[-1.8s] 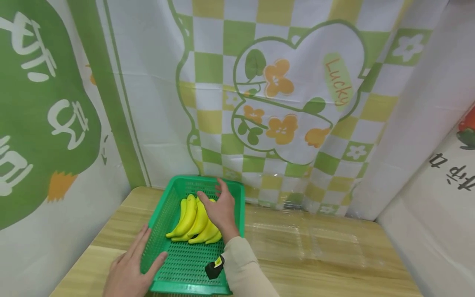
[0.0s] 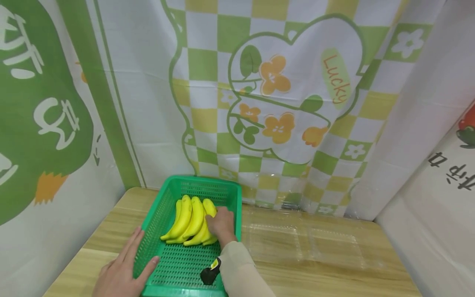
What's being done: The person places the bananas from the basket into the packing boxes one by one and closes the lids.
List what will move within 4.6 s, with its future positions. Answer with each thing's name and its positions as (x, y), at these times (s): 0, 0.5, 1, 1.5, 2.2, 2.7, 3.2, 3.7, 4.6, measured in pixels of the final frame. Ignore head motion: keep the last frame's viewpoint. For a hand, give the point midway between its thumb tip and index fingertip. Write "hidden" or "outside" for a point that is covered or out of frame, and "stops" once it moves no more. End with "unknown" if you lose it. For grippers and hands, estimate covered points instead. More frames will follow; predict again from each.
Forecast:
pair of yellow bananas: (210, 218) (212, 208) (210, 200) (209, 197) (211, 197) (211, 198) (212, 197) (212, 196) (215, 194)
right hand: (205, 213) (208, 201) (206, 192) (205, 188) (204, 188) (204, 189) (204, 188) (205, 187) (207, 184)

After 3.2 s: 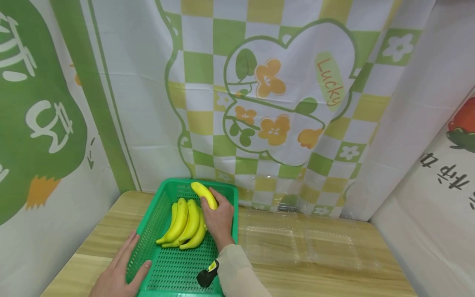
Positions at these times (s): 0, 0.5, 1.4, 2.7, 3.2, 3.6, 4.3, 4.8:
pair of yellow bananas: (208, 199) (209, 198) (213, 196) (251, 203) (262, 210) (268, 212) (271, 228) (268, 232)
right hand: (201, 190) (201, 190) (204, 186) (234, 189) (247, 196) (255, 200) (261, 214) (258, 220)

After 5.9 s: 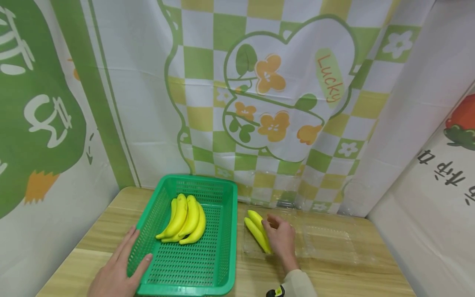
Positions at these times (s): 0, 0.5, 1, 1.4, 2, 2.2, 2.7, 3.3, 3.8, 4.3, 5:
right hand: (258, 216) (257, 207) (251, 201) (246, 197) (233, 190) (227, 187) (215, 185) (200, 187) (194, 188) (189, 190) (188, 193)

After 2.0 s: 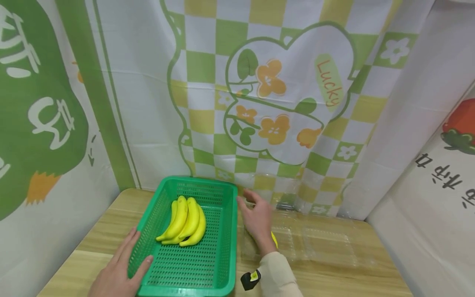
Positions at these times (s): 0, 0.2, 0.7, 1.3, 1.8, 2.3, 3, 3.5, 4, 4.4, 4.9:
right hand: (233, 192) (227, 189) (215, 187) (201, 188) (195, 190) (189, 192) (188, 195) (188, 198) (188, 200) (189, 203) (189, 208)

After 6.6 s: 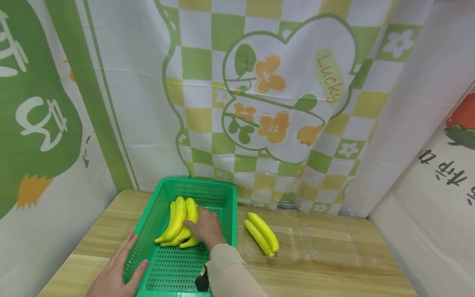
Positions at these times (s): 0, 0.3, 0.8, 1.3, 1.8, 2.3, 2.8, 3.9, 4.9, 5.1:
single yellow banana: (191, 216) (191, 216) (194, 213) (196, 208) (198, 202) (198, 201) (197, 201) (198, 199) stops
right hand: (187, 212) (186, 215) (190, 209) (190, 201) (191, 196) (190, 194) stops

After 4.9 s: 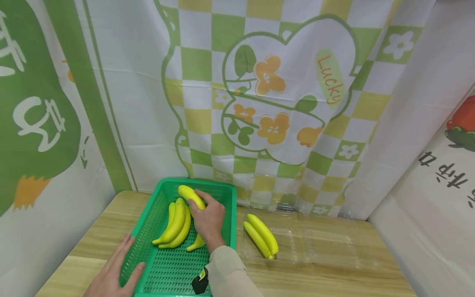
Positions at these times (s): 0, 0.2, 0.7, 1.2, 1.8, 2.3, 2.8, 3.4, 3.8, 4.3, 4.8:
single yellow banana: (194, 199) (194, 199) (197, 197) (202, 192) (215, 188) (230, 193) (247, 199) (264, 210) (271, 216) (273, 225) (273, 228)
right hand: (187, 193) (188, 193) (190, 190) (196, 186) (208, 183) (223, 187) (240, 194) (257, 205) (264, 211) (266, 219) (266, 225)

